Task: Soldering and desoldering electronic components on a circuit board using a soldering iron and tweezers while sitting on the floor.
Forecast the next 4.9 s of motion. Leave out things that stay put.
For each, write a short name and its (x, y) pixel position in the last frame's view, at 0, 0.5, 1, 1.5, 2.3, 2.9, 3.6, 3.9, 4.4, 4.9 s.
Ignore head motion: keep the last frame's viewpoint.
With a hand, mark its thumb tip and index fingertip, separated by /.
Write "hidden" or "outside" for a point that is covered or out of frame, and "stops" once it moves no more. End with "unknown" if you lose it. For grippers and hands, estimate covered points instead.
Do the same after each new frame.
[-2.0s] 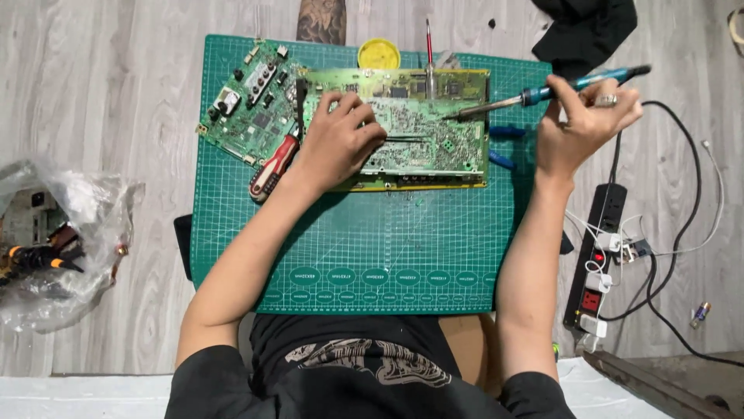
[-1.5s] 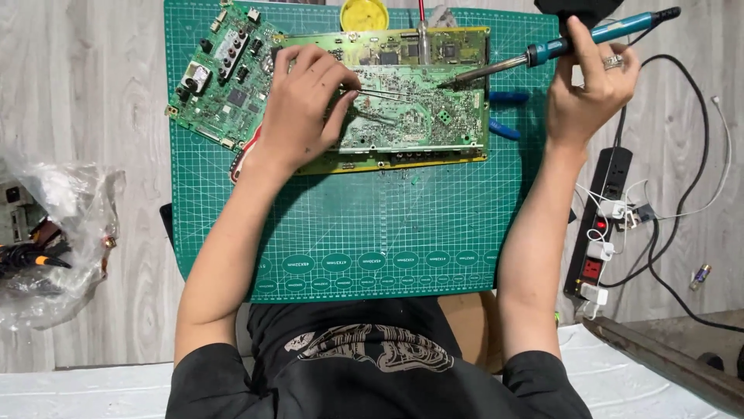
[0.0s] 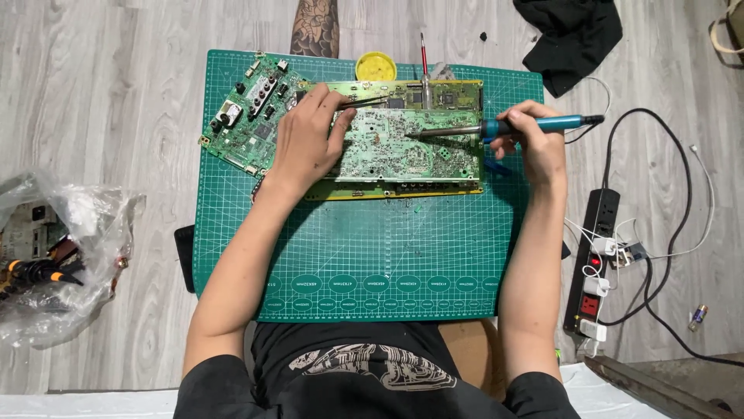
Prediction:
metal tweezers: (358, 102) (368, 118) (373, 130) (373, 131) (379, 138) (379, 135) (373, 121) stops
left hand: (356, 107)/(347, 106) (359, 120)/(357, 117) (364, 130)/(362, 128) (365, 132)/(364, 129) (370, 134)/(368, 131) (370, 133)/(368, 132) (367, 125)/(367, 122) stops

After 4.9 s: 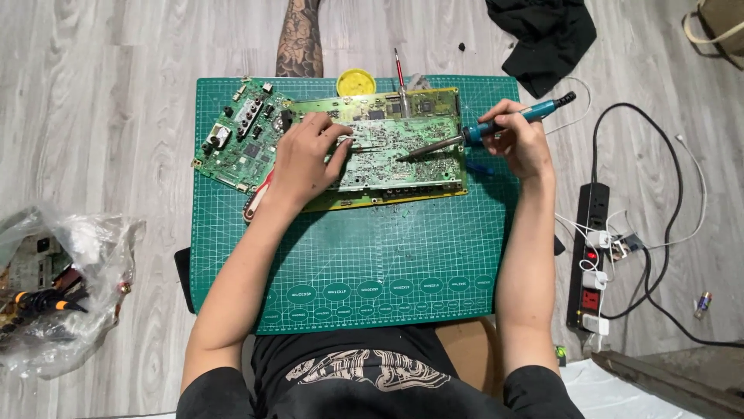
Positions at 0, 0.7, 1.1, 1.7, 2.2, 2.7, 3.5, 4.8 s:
teal soldering iron: (484, 129) (484, 131) (483, 129) (482, 127) (481, 129) (496, 126) (504, 126) (508, 120)
metal tweezers: (355, 137) (357, 139) (354, 138) (355, 140) (355, 141) (355, 141) (351, 140) (341, 120)
left hand: (347, 139)/(348, 136) (350, 140)/(350, 138) (350, 140)/(349, 137) (349, 143)/(348, 139) (349, 143)/(348, 140) (349, 143)/(348, 140) (347, 139)/(346, 136) (335, 119)/(323, 128)
right hand: (497, 117)/(486, 119) (477, 128)/(481, 123) (475, 126)/(480, 121) (485, 126)/(482, 119) (474, 121)/(478, 121) (501, 98)/(500, 115) (511, 92)/(509, 110) (517, 94)/(511, 112)

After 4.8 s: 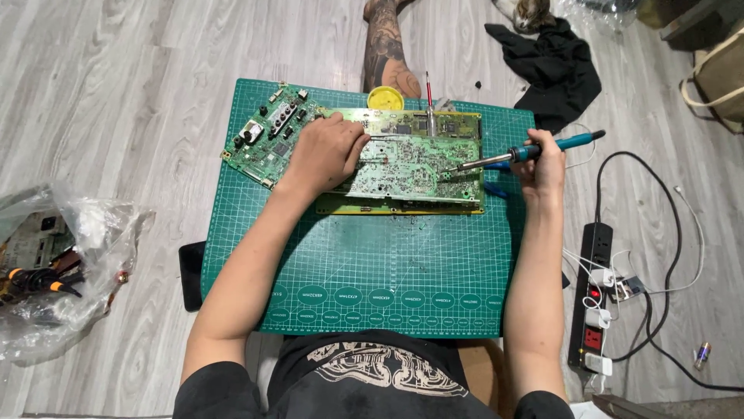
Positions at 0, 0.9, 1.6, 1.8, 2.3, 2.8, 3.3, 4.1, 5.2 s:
teal soldering iron: (524, 152) (527, 149) (533, 142) (531, 146) (527, 141) (524, 140) (509, 144) (523, 147) (548, 161)
metal tweezers: (372, 137) (374, 142) (382, 165) (381, 161) (383, 156) (370, 129) (375, 130) (383, 154) (395, 201)
left hand: (367, 136)/(354, 143) (369, 143)/(358, 141) (374, 157)/(370, 154) (374, 152)/(371, 151) (376, 152)/(373, 149) (362, 130)/(362, 124) (369, 130)/(364, 127) (383, 153)/(372, 153) (397, 202)/(384, 196)
right hand: (533, 130)/(527, 146) (537, 125)/(529, 140) (547, 119)/(539, 134) (542, 120)/(536, 135) (545, 115)/(535, 133) (542, 116)/(534, 133) (527, 118)/(511, 134) (537, 118)/(522, 138) (568, 128)/(556, 143)

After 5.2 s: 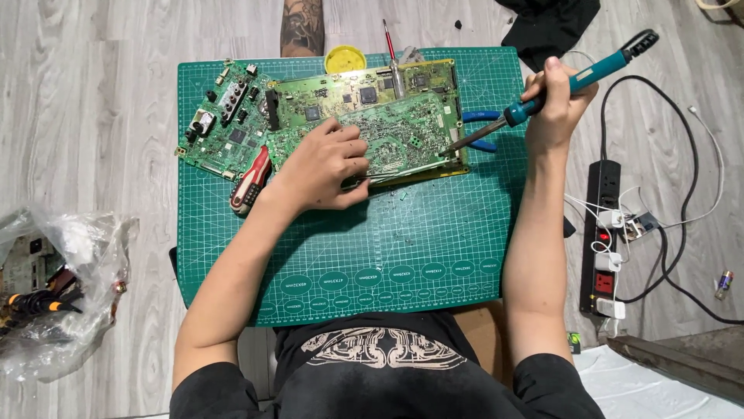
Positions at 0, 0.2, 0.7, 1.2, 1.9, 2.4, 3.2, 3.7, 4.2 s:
teal soldering iron: (532, 106) (533, 106) (536, 106) (533, 106) (534, 101) (534, 99) (550, 100) stops
metal tweezers: (365, 177) (363, 181) (336, 179) (307, 136) (314, 140) (308, 128) (316, 119) (317, 111) (315, 107)
light green circuit board, solder side up: (372, 142) (372, 141) (371, 144) (366, 150) (366, 145) (364, 135) (366, 124) stops
left hand: (367, 177)/(352, 172) (363, 180)/(348, 175) (331, 176)/(319, 177) (295, 134)/(288, 138) (307, 135)/(297, 140) (307, 121)/(301, 131) (314, 116)/(302, 119) (312, 101)/(305, 106) (309, 96)/(301, 101)
right hand: (553, 63)/(541, 84) (556, 65)/(556, 70) (559, 64)/(544, 88) (556, 65)/(540, 88) (558, 58)/(541, 76) (562, 57)/(541, 75) (588, 63)/(585, 72) (595, 64)/(575, 75) (595, 62)/(585, 71)

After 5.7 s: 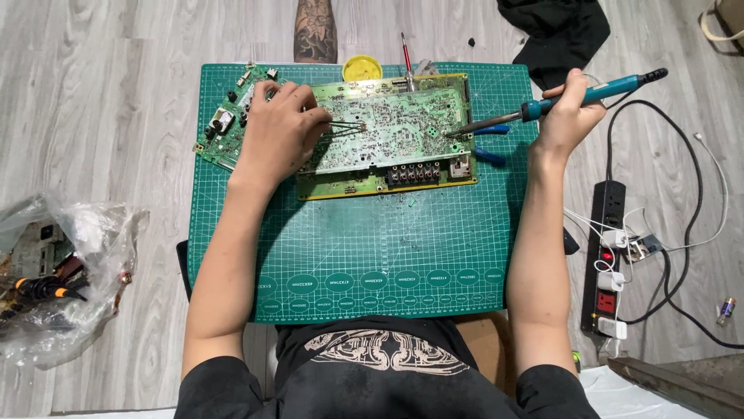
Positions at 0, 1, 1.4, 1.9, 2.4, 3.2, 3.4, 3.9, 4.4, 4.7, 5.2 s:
metal tweezers: (335, 122) (345, 132) (344, 138) (347, 139) (345, 134) (346, 132) (346, 133) (333, 116) (340, 107) (345, 102) (353, 92)
left hand: (329, 119)/(325, 116) (332, 128)/(333, 126) (333, 128)/(332, 128) (334, 129)/(334, 127) (333, 130)/(333, 127) (337, 130)/(329, 132) (336, 129)/(332, 131) (319, 110)/(316, 112) outside (248, 4)/outside (335, 98)/(340, 94)
right hand: (579, 74)/(550, 99) (581, 73)/(554, 96) (575, 71)/(548, 96) (572, 73)/(545, 97) (576, 73)/(550, 97) (578, 71)/(551, 96) (576, 67)/(549, 95) (570, 71)/(543, 95) (566, 70)/(543, 95) (563, 73)/(541, 99) (578, 67)/(548, 99)

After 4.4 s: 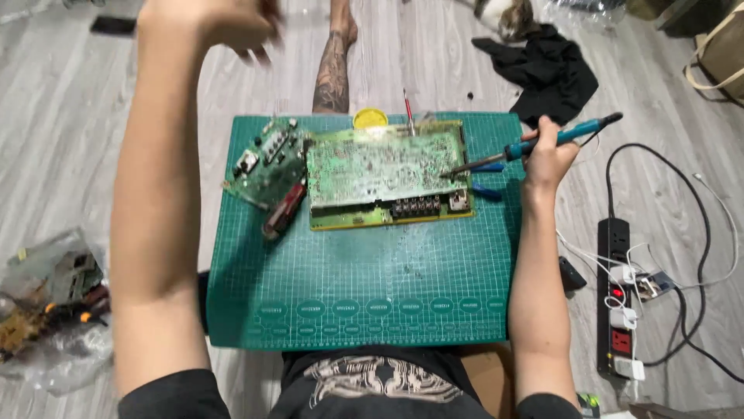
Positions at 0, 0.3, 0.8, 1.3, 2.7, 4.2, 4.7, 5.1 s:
metal tweezers: (352, 146) (356, 141) (363, 133) (347, 138) (360, 139) hidden hidden hidden
left hand: (287, 53)/(287, 43) (279, 65)/(282, 56) (347, 138)/(351, 135) (340, 148)/(342, 140) (347, 144)/(354, 138) unknown

